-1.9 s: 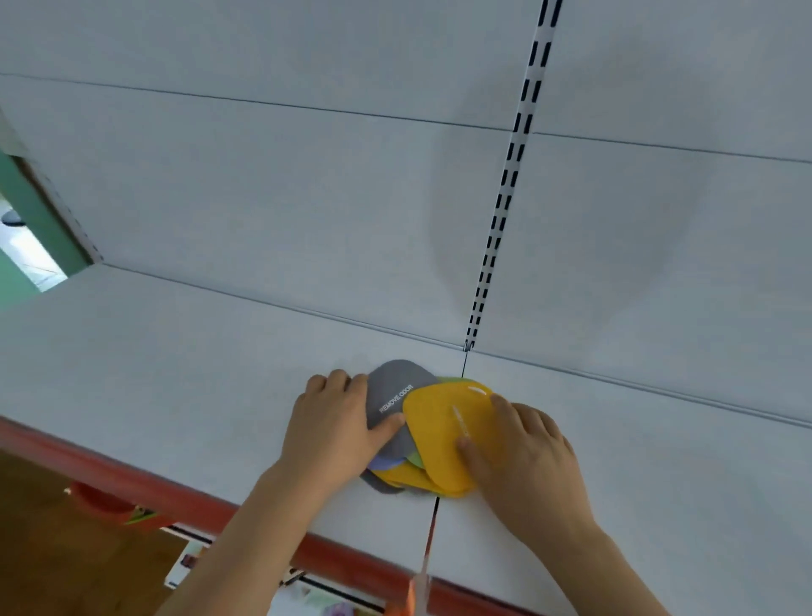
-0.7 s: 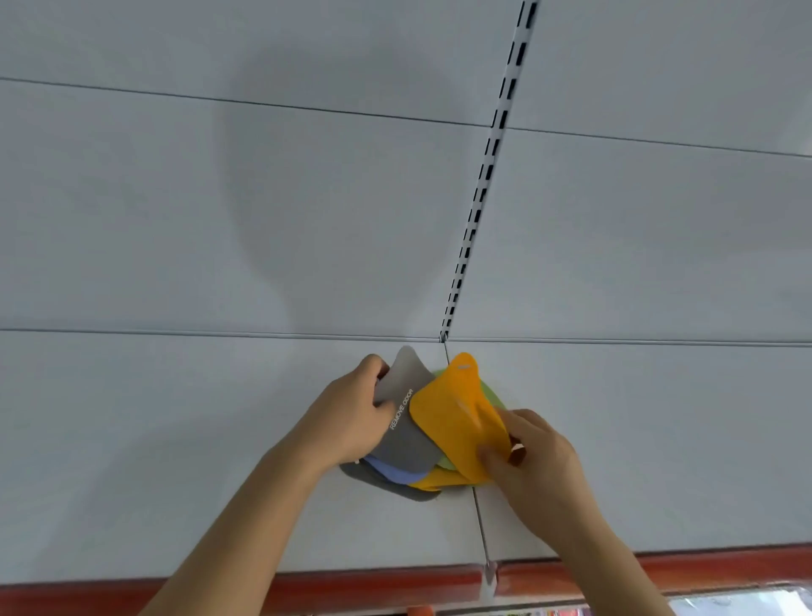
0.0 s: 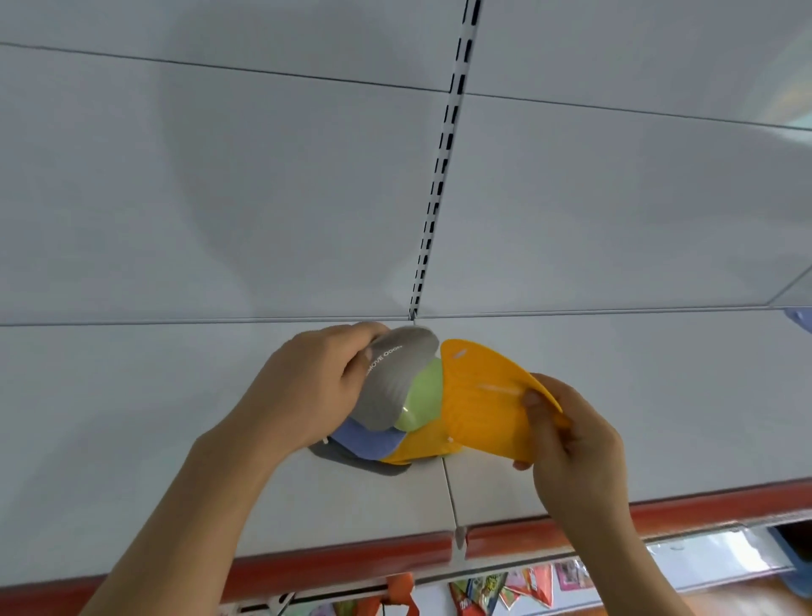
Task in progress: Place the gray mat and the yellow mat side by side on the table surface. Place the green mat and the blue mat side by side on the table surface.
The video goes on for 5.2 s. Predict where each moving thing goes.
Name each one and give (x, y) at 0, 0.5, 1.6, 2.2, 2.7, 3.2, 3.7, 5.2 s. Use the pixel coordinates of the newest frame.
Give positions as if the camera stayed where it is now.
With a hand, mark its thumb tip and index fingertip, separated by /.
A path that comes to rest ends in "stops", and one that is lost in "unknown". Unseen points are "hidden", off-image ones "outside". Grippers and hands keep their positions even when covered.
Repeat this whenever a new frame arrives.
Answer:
gray square mat: (392, 372) (460, 362) outside outside outside outside outside hidden
yellow square mat: (495, 400) (591, 414) outside outside outside outside outside hidden
left hand: (362, 350)/(386, 337) (427, 347)/(452, 326) outside outside outside outside outside outside
right hand: (538, 405)/(517, 388) (630, 417)/(627, 412) outside outside outside outside outside outside

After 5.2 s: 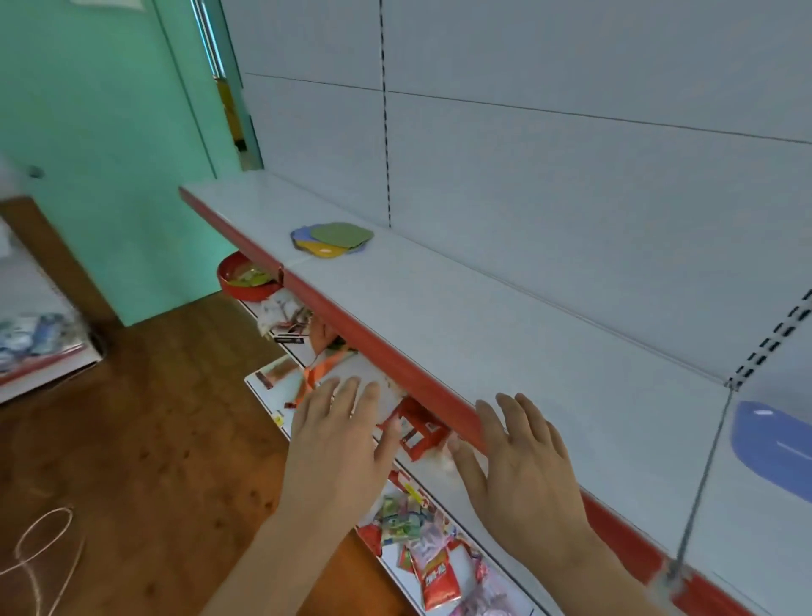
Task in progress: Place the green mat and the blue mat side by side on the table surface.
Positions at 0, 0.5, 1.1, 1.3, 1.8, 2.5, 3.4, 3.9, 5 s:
green square mat: (341, 234) (341, 234) (341, 234) (341, 234) (337, 222) (314, 214) (313, 214) (332, 224) (686, 450)
blue square mat: (304, 235) (304, 235) (304, 235) (304, 235) (304, 235) (314, 229) (318, 208) (324, 224) outside
left hand: (396, 425)/(374, 402) (282, 310)/(272, 304) (264, 255)/(269, 253) (293, 253)/(300, 244) (330, 234)/(321, 243) (301, 219)/(313, 210) (307, 215)/(314, 209) (330, 229)/(342, 211) (635, 432)/(675, 417)
right hand: (458, 441)/(481, 414) (328, 315)/(356, 309) (292, 268)/(325, 270) (310, 257)/(340, 259) (335, 237)/(358, 238) (328, 243)/(347, 243) (340, 231)/(336, 220) (343, 255)/(340, 237) outside

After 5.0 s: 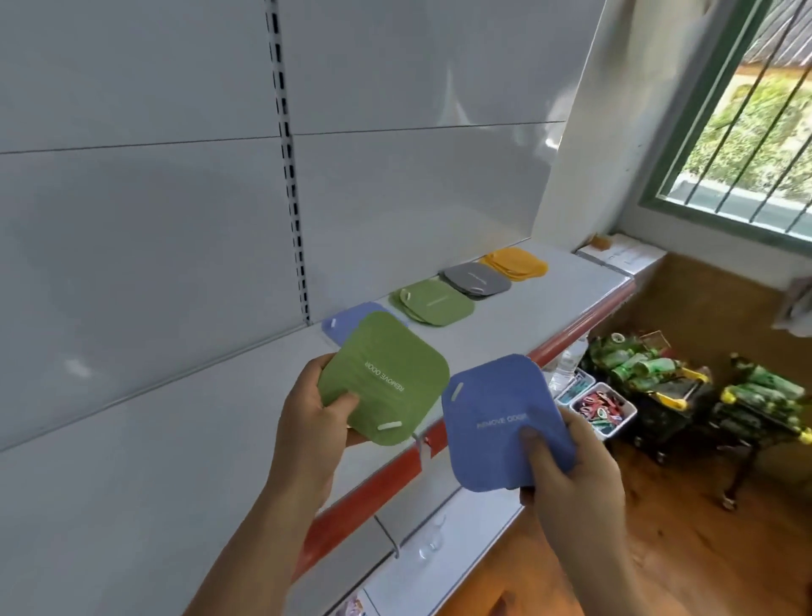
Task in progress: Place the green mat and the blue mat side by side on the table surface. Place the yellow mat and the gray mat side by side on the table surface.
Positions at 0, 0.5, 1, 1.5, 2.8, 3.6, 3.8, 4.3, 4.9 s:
green square mat: (383, 377) (425, 309) (331, 335) (327, 320) (431, 299) stops
blue square mat: (504, 422) (545, 322) (415, 298) (373, 320) (368, 326) stops
left hand: (350, 400)/(358, 367) (407, 330)/(409, 298) (322, 368)/(305, 337) (319, 348)/(306, 319) (419, 341)/(404, 346) outside outside unknown
right hand: (530, 431)/(525, 416) (552, 342)/(550, 330) (429, 313)/(416, 303) (392, 333)/(383, 302) (457, 316)/(444, 302) outside/(137, 586) outside outside outside

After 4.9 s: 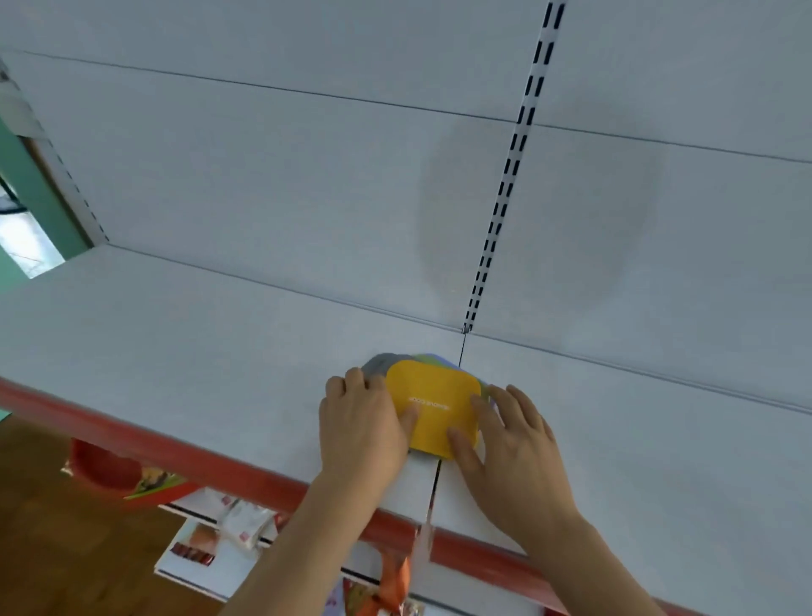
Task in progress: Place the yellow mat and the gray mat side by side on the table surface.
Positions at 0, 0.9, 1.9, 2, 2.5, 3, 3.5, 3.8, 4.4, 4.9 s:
yellow square mat: (431, 404) (315, 366) (339, 362) (343, 360) (373, 364) (542, 448) outside outside outside outside
gray square mat: (381, 365) (408, 399) (411, 397) (411, 401) (484, 382) (752, 591) outside hidden hidden outside
left hand: (417, 403)/(381, 391) (279, 369)/(286, 343) (307, 366)/(305, 341) (309, 365)/(308, 339) (335, 366)/(334, 330) (524, 427)/(532, 393) outside outside outside outside
right hand: (456, 434)/(477, 410) (400, 450)/(420, 406) (443, 409)/(447, 366) (445, 413)/(443, 379) (526, 403)/(514, 384) outside/(807, 601) outside unknown

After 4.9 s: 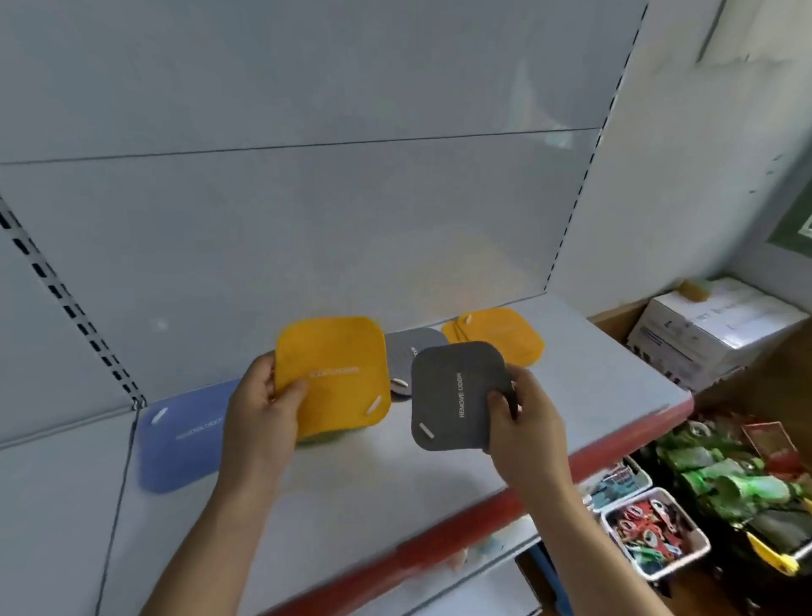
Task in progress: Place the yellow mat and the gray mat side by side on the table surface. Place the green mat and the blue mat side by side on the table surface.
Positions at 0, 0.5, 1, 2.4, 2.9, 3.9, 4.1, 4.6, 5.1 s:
yellow square mat: (332, 375) (331, 361) (422, 341) (493, 322) stops
gray square mat: (461, 395) (420, 359) (415, 370) stops
left hand: (305, 378)/(307, 350) (305, 373)/(304, 345) (398, 347)/(406, 326) (343, 485)/(306, 476) outside unknown
right hand: (499, 396)/(490, 371) (440, 344)/(430, 319) (486, 352)/(488, 320) (411, 458)/(404, 417) outside unknown

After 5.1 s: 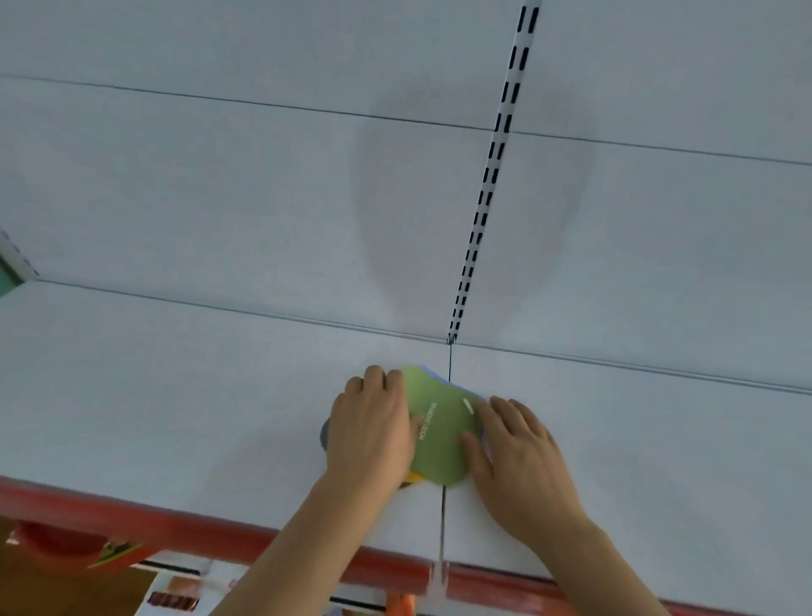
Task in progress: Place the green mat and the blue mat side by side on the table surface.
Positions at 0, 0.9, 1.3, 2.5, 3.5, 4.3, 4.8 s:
green square mat: (434, 423) (386, 409) (341, 377) (323, 390) (565, 435) outside outside
blue square mat: (435, 375) (435, 375) (394, 442) (474, 428) (737, 543) outside outside
left hand: (422, 410)/(397, 386) (351, 389)/(360, 360) (307, 371)/(318, 356) (297, 387)/(309, 368) (518, 421)/(538, 395) outside outside
right hand: (469, 438)/(481, 412) (462, 428)/(475, 401) (435, 460)/(418, 431) (498, 414)/(498, 401) outside outside outside

